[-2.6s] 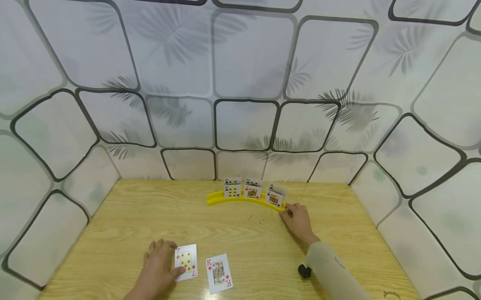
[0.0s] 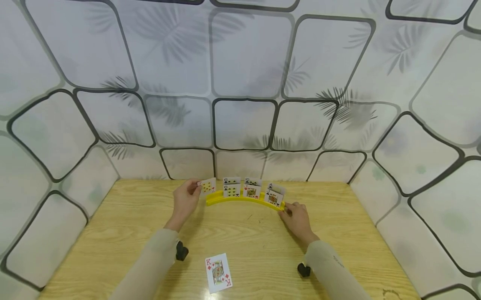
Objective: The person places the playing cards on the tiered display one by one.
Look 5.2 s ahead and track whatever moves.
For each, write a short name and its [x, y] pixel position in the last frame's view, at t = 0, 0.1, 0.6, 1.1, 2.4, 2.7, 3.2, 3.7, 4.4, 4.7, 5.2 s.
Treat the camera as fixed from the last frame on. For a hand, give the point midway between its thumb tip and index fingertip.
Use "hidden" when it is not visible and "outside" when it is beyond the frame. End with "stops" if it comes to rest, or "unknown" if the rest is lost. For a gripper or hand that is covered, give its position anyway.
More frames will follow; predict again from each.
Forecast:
left hand: [201, 184] [202, 184] [205, 185] [207, 185] [202, 215] [203, 232] [210, 259] [212, 268] stops

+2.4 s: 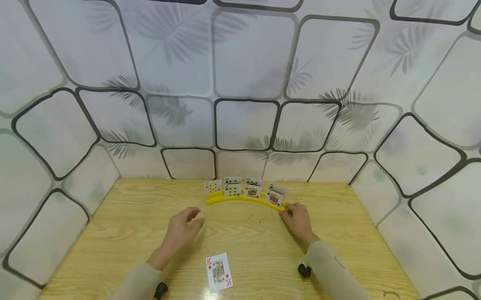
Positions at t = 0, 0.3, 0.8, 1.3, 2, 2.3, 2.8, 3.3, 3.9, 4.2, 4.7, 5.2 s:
king of diamonds playing card: [219, 272] [219, 272] [219, 272] [218, 271] [217, 269] [217, 268] [217, 268] [217, 267] [220, 252] [215, 233] [207, 205] [209, 197]
left hand: [202, 215] [203, 232] [210, 259] [213, 268] [213, 268] [212, 266] [212, 267] [212, 264] [213, 244] [210, 229] [202, 204] [204, 196]

